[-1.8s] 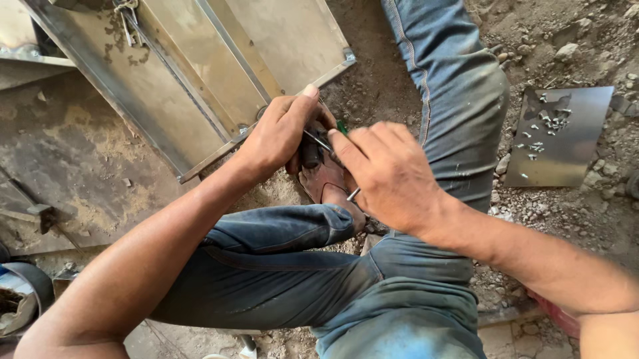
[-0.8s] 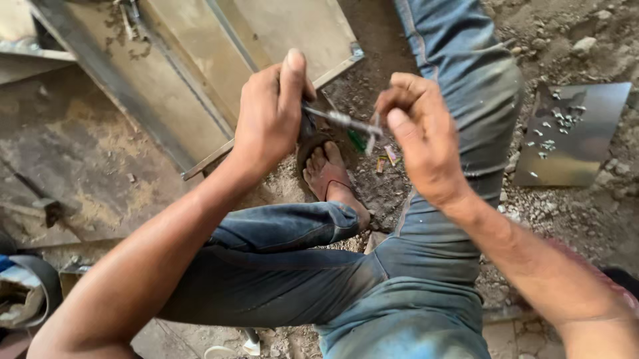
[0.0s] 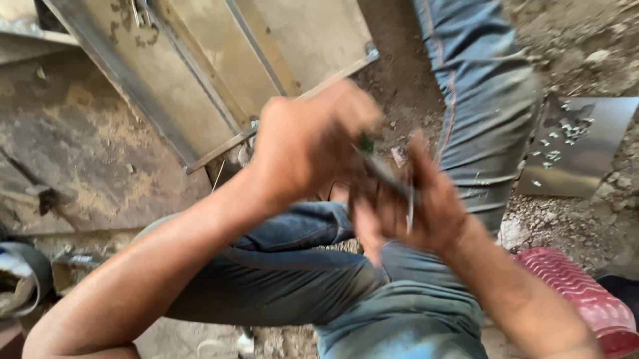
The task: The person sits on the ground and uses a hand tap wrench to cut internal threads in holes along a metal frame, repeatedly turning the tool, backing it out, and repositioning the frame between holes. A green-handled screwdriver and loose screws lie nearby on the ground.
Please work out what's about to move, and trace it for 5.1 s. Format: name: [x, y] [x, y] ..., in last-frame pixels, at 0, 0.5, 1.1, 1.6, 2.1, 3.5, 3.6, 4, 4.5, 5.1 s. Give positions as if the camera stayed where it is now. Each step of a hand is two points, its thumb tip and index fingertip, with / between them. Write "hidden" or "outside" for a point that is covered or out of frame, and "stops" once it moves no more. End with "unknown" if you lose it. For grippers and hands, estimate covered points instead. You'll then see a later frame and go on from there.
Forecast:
T-handle tap wrench: [379, 168] [358, 145] [353, 136] [352, 128] [340, 118] [350, 121] [345, 122] [344, 127] [341, 119] [342, 120]
left hand: [369, 147]/[369, 123] [337, 87]/[326, 101] [341, 78]/[314, 94] [332, 71]/[312, 82] [323, 51]/[299, 76] [317, 51]/[321, 94] [326, 56]/[322, 95] [324, 55]/[323, 95] [313, 44]/[317, 88] [312, 44]/[318, 87]
right hand: [379, 161]/[355, 163] [383, 151]/[365, 152] [384, 135]/[358, 159] [383, 116]/[364, 140] [372, 132]/[367, 123] [383, 119]/[366, 140] [382, 117]/[368, 137] [376, 125]/[353, 146] [375, 123]/[350, 153] [383, 110]/[362, 133]

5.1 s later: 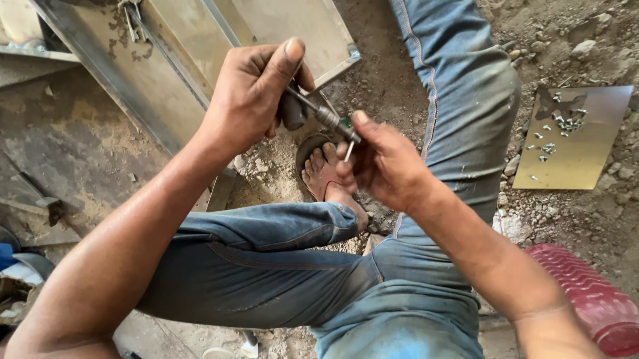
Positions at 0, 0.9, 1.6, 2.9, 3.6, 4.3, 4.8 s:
T-handle tap wrench: [329, 119] [325, 115] [328, 124] [321, 106] [316, 102] [316, 97] [315, 90]
dark metal cylinder part with flat plate: [292, 108] [288, 110] [294, 111] [283, 98] [285, 95] [279, 91] [286, 93]
left hand: [293, 45]/[303, 88] [283, 45]/[297, 90] [302, 51]/[302, 94] [284, 34]/[298, 80] [280, 31]/[292, 78] [273, 26]/[288, 74] [303, 42]/[273, 66]
right hand: [369, 108]/[351, 131] [347, 134]/[352, 118] [362, 112]/[341, 139] [361, 129]/[367, 103] [343, 124]/[351, 101] [342, 113]/[344, 112] [347, 102]/[341, 104]

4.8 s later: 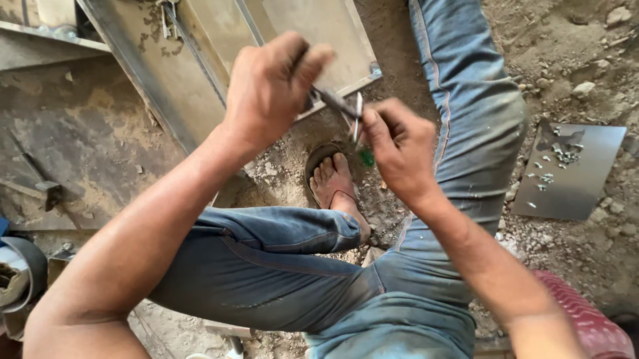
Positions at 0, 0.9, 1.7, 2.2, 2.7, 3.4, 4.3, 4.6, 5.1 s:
T-handle tap wrench: [333, 101] [325, 95] [340, 118] [341, 119] [331, 106] [337, 108] [340, 120] [340, 130] [342, 138]
dark metal cylinder part with flat plate: [307, 101] [298, 97] [325, 73] [321, 73] [303, 104] [306, 98] [313, 109] [317, 112] [321, 114]
left hand: [330, 54]/[297, 74] [314, 39]/[287, 70] [346, 66]/[305, 75] [347, 68]/[308, 81] [314, 45]/[303, 91] [295, 34]/[311, 79] [319, 46]/[317, 83] [321, 58]/[317, 88] [325, 65]/[318, 93]
right hand: [364, 115]/[355, 117] [354, 123]/[358, 99] [372, 100]/[352, 123] [383, 109]/[357, 132] [340, 136]/[355, 102] [365, 128]/[366, 106] [361, 151]/[368, 128] [382, 126]/[348, 139] [385, 130]/[344, 139]

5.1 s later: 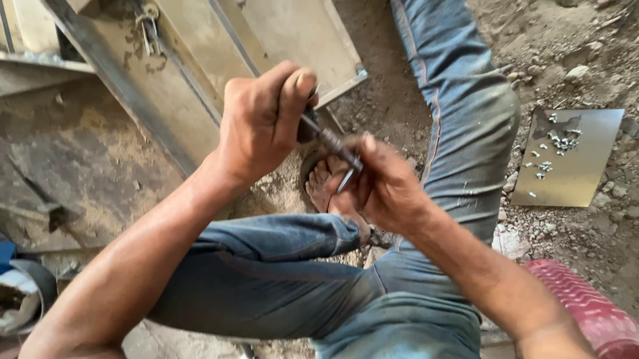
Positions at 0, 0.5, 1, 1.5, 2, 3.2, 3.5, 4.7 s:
T-handle tap wrench: [332, 142] [322, 125] [322, 141] [310, 127] [341, 157] [349, 143] [338, 145] [304, 152]
dark metal cylinder part with flat plate: [308, 122] [294, 113] [296, 120] [297, 131] [319, 148] [322, 138] [319, 151] [283, 146]
left hand: [306, 74]/[303, 99] [292, 57]/[292, 87] [291, 64]/[295, 102] [298, 74]/[313, 116] [329, 98]/[320, 126] [321, 81]/[332, 124] [327, 96]/[330, 119] [290, 101]/[283, 124]
right hand: [375, 131]/[335, 142] [351, 127]/[330, 133] [366, 135]/[341, 138] [344, 157]/[320, 118] [328, 166]/[327, 149] [378, 174]/[366, 138] [326, 172]/[333, 150] [301, 174]/[306, 150]

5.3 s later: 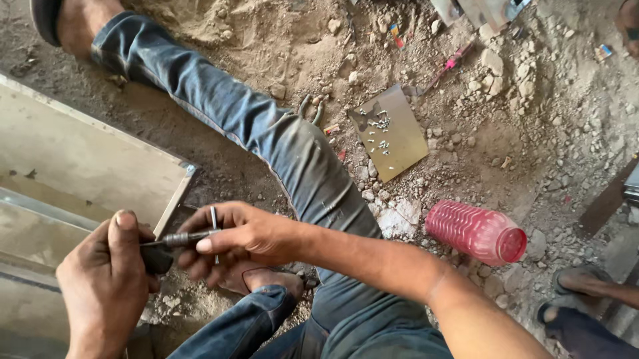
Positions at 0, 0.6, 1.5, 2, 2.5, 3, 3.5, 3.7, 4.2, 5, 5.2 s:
T-handle tap wrench: [181, 239] [185, 237] [183, 238] [182, 236] [183, 231] [197, 234] [201, 232] [201, 233] [200, 231] [206, 226] [205, 226]
dark metal cylinder part with flat plate: [153, 256] [159, 258] [158, 258] [157, 256] [156, 254] [173, 258] [175, 258] [176, 257] stops
left hand: [121, 212]/[144, 241] [132, 218]/[154, 244] [128, 215]/[154, 245] [127, 214]/[158, 245] [141, 217]/[156, 240] [167, 227]/[175, 247] [164, 225]/[175, 247] [166, 223]/[171, 248] [163, 219]/[176, 242] [168, 216]/[175, 245] [168, 220]/[176, 246]
right hand: [202, 241]/[185, 232] [212, 240]/[189, 228] [218, 241]/[208, 228] [217, 241]/[216, 239] [226, 227]/[220, 212] [231, 234]/[222, 218] [237, 226]/[236, 226] [233, 233]/[229, 228] [235, 227]/[234, 225] [243, 219]/[240, 213] [239, 226]/[235, 221]

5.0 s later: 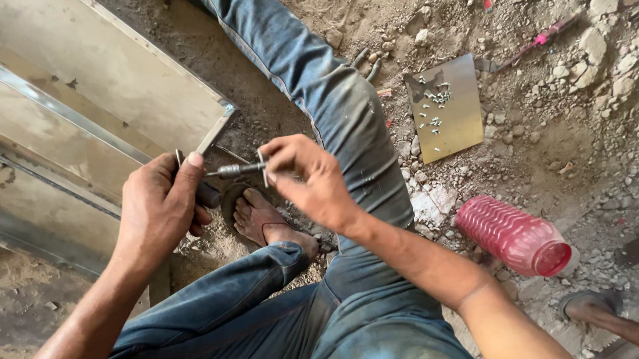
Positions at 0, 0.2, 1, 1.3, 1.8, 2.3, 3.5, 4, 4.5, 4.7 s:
right hand: [270, 172]/[268, 165] [264, 178]/[262, 173] [273, 163]/[267, 156] [273, 170]/[269, 159] [266, 168]/[261, 158] [272, 165]/[269, 156] [277, 158]/[269, 177] [276, 176]/[272, 164] [279, 168]/[280, 149] [282, 180]/[279, 175]

